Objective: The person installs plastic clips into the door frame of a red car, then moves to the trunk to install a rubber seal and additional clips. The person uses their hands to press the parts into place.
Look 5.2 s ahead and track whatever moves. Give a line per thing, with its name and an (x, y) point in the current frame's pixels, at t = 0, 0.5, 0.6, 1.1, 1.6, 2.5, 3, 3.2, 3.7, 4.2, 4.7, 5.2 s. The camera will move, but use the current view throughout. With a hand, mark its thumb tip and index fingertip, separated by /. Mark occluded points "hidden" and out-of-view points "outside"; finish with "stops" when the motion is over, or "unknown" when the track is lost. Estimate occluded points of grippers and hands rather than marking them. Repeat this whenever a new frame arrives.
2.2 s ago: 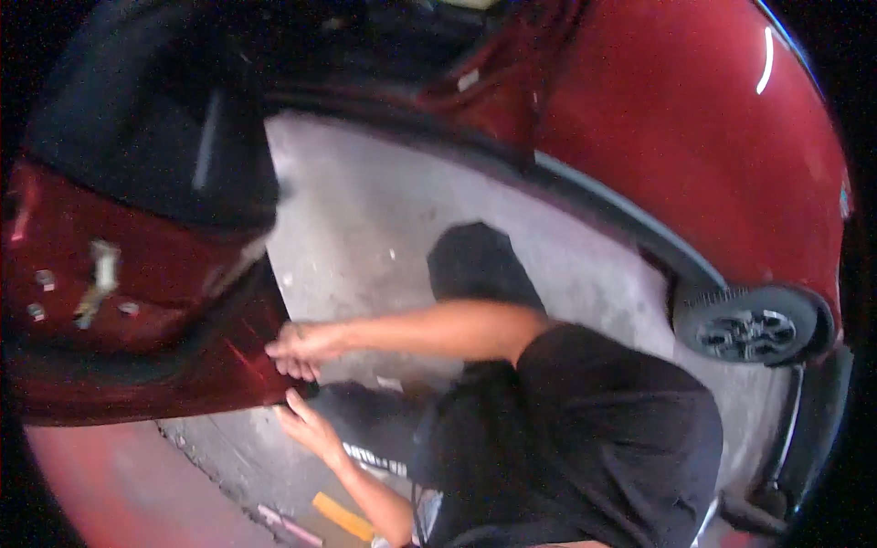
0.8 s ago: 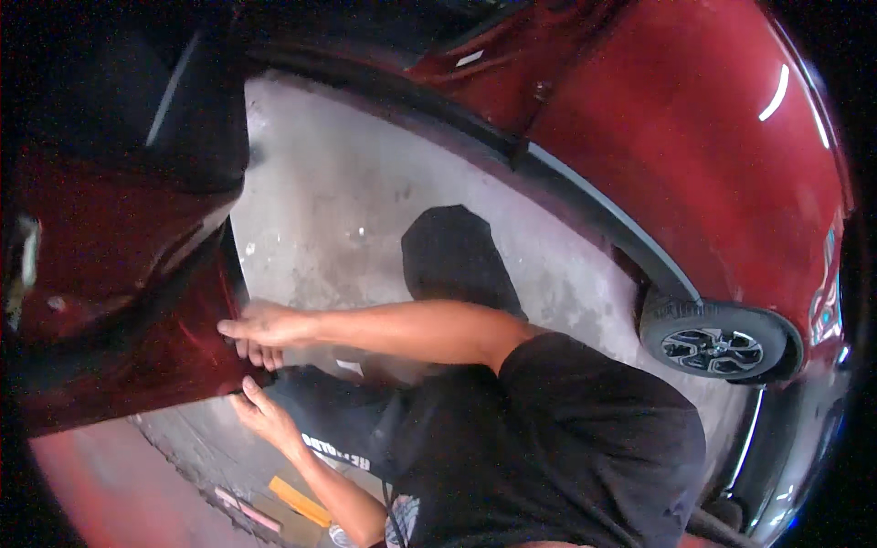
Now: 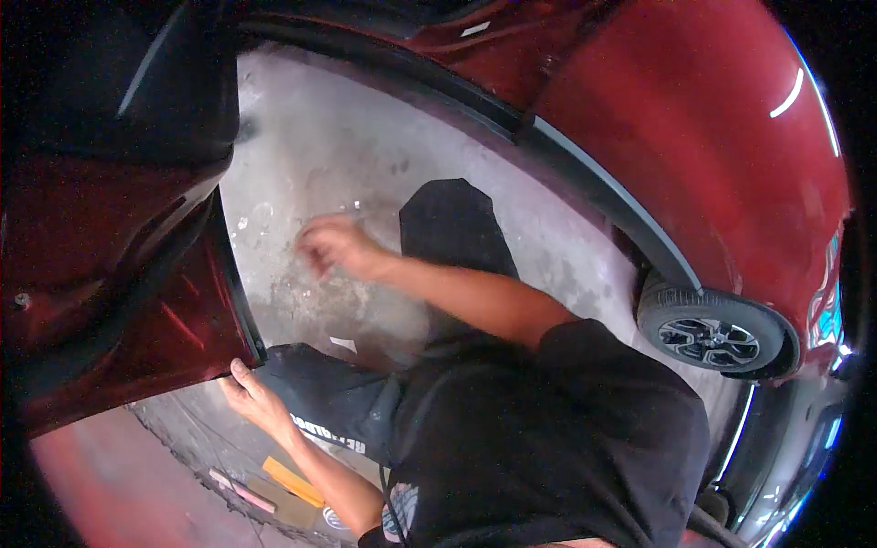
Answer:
black ribbed rubber bumper plug: hidden hidden hidden hidden hidden (323, 321) (521, 81) (416, 127) (323, 222) (304, 303) (242, 309) (225, 307)
black ribbed rubber bumper plug: hidden hidden hidden hidden hidden (304, 300) (304, 386) hidden hidden hidden hidden hidden
left hand: (232, 361)/(229, 358) (230, 365)/(238, 374) (229, 365)/(241, 380) (242, 372)/(252, 374) (314, 311)/(328, 299) (300, 310)/(304, 294) (282, 372)/(290, 373) (260, 371)/(247, 374) (249, 373)/(253, 374) (301, 316)/(291, 301) (255, 363)/(246, 358) (247, 355)/(254, 356)
right hand: (307, 242)/(300, 249) (490, 89)/(475, 109) (482, 89)/(470, 109) (412, 154)/(404, 150) (345, 333)/(326, 309) (326, 329)/(318, 304) (523, 87)/(519, 69) (417, 140)/(416, 118) (335, 232)/(318, 215) (321, 309)/(301, 295) (255, 320)/(241, 303) (236, 312)/(225, 298)

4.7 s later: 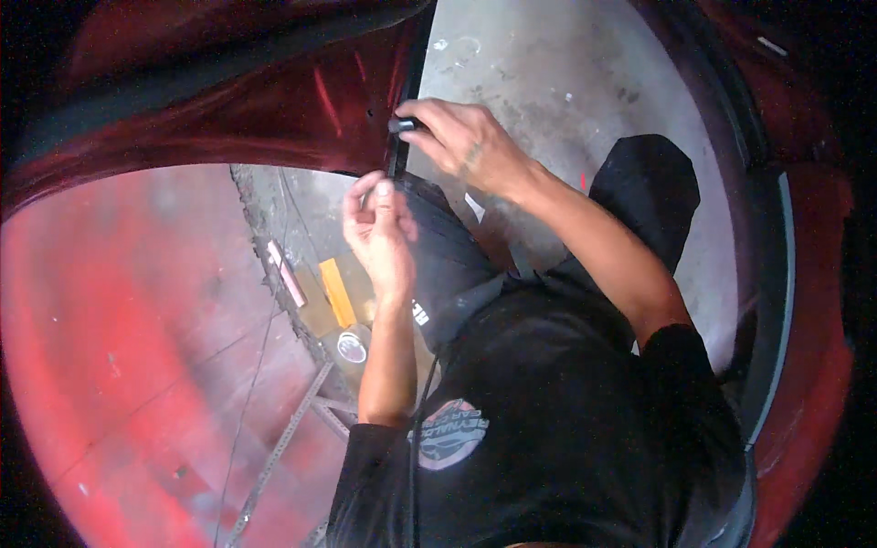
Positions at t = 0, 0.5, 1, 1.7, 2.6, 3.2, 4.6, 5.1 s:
black ribbed rubber bumper plug: (403, 125) (385, 113) stops
right hand: (411, 143)/(406, 118) (393, 123)/(389, 103) (394, 123)/(391, 101) (382, 111)/(392, 103) (380, 111)/(396, 106) (398, 123)/(393, 102) (386, 135)/(389, 108) (376, 124)/(399, 106)

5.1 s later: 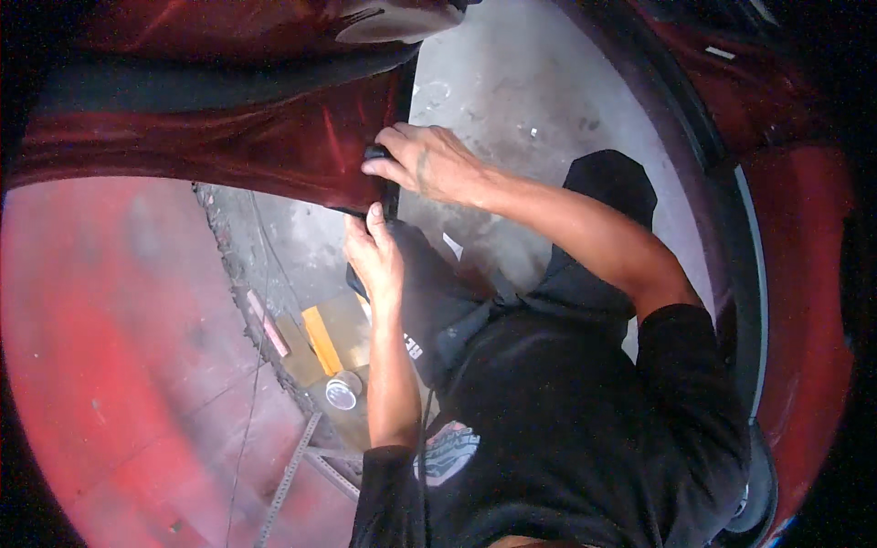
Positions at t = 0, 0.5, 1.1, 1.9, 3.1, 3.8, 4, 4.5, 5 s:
black ribbed rubber bumper plug: (375, 153) (359, 164) hidden hidden (375, 152) (377, 162) (381, 158) (383, 153) (386, 145)
left hand: (372, 207)/(367, 202) (368, 215)/(361, 217) (363, 210)/(356, 215) (369, 211)/(361, 216) (373, 206)/(368, 199) (375, 208)/(370, 207) (376, 205)/(370, 205) (406, 256)/(399, 237) (417, 208)/(386, 155)
right hand: (373, 163)/(393, 147) (361, 187)/(377, 172) (359, 173)/(377, 164) (360, 178)/(381, 168) (372, 145)/(386, 168) (377, 139)/(394, 158) (376, 137)/(392, 159) (366, 151)/(387, 167) (426, 225)/(407, 188)

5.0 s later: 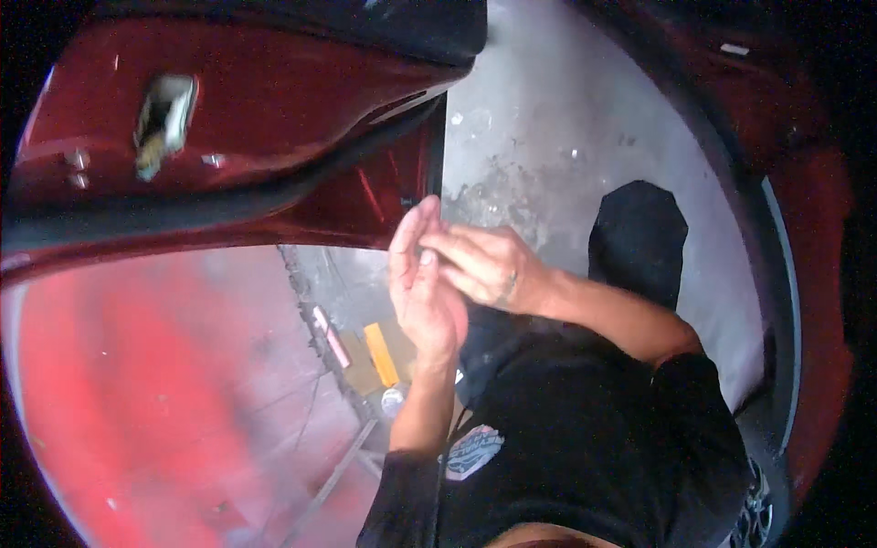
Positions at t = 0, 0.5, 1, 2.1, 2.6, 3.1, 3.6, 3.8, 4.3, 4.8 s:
black ribbed rubber bumper plug: hidden (456, 254) hidden (187, 105) (189, 99) (191, 92) (193, 86) (194, 85) (195, 82) (212, 80)
left hand: (435, 254)/(410, 209) (392, 324)/(373, 235) unknown
right hand: (447, 265)/(427, 237) (511, 328)/(467, 208) unknown

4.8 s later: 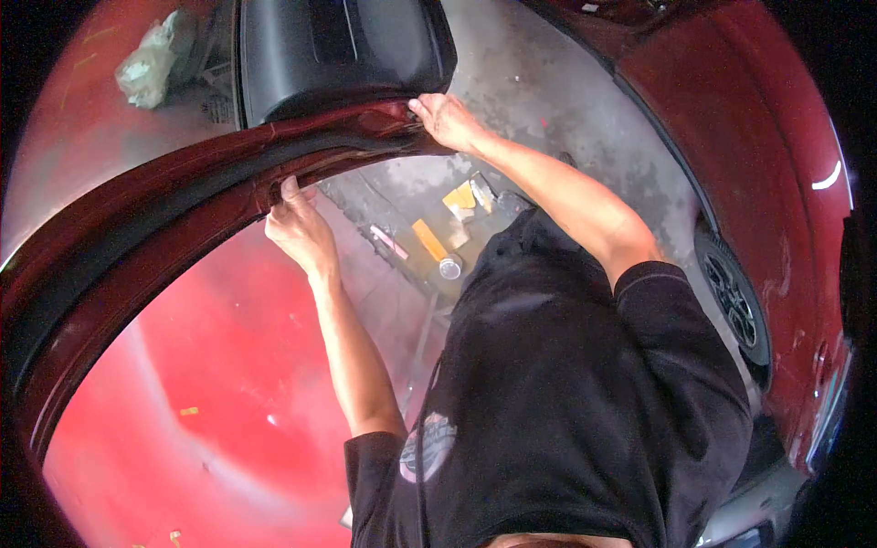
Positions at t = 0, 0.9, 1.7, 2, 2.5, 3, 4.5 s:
left hand: (286, 177)/(298, 187) (286, 184)/(296, 193) (361, 199)/(341, 197) (414, 198)/(393, 192) (450, 151)/(444, 135) (422, 90)/(405, 78) unknown
right hand: (408, 103)/(424, 116) (407, 105)/(412, 131) (407, 120)/(418, 129) (408, 123)/(420, 135) (430, 109)/(436, 116) (653, 278)/(648, 274) (672, 430)/(669, 426)

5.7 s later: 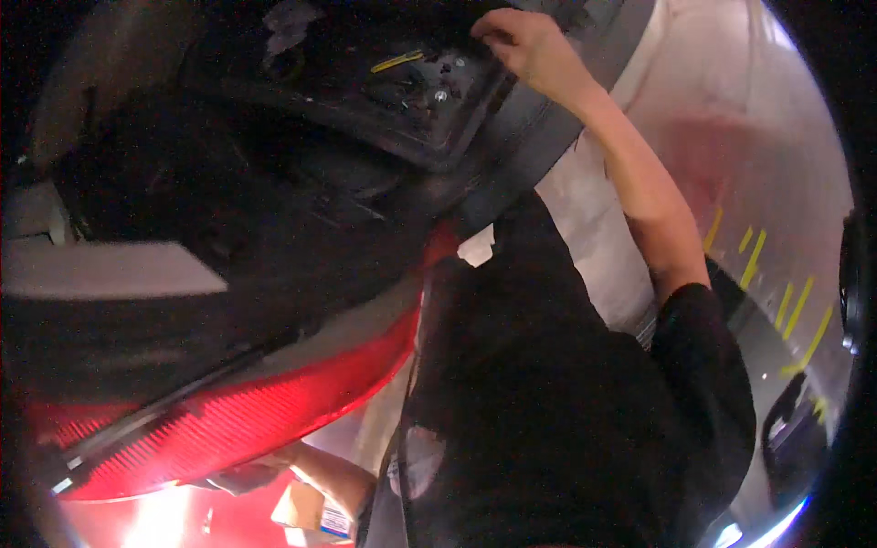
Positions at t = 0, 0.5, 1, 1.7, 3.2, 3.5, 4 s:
left hand: (237, 450)/(186, 475) (310, 450)/(275, 503) unknown
right hand: (478, 43)/(476, 12) (448, 80)/(441, 75) (436, 44)/(431, 44) (400, 79)/(398, 78) (414, 74)/(405, 73) (414, 103)/(414, 103) (428, 86)/(421, 91)

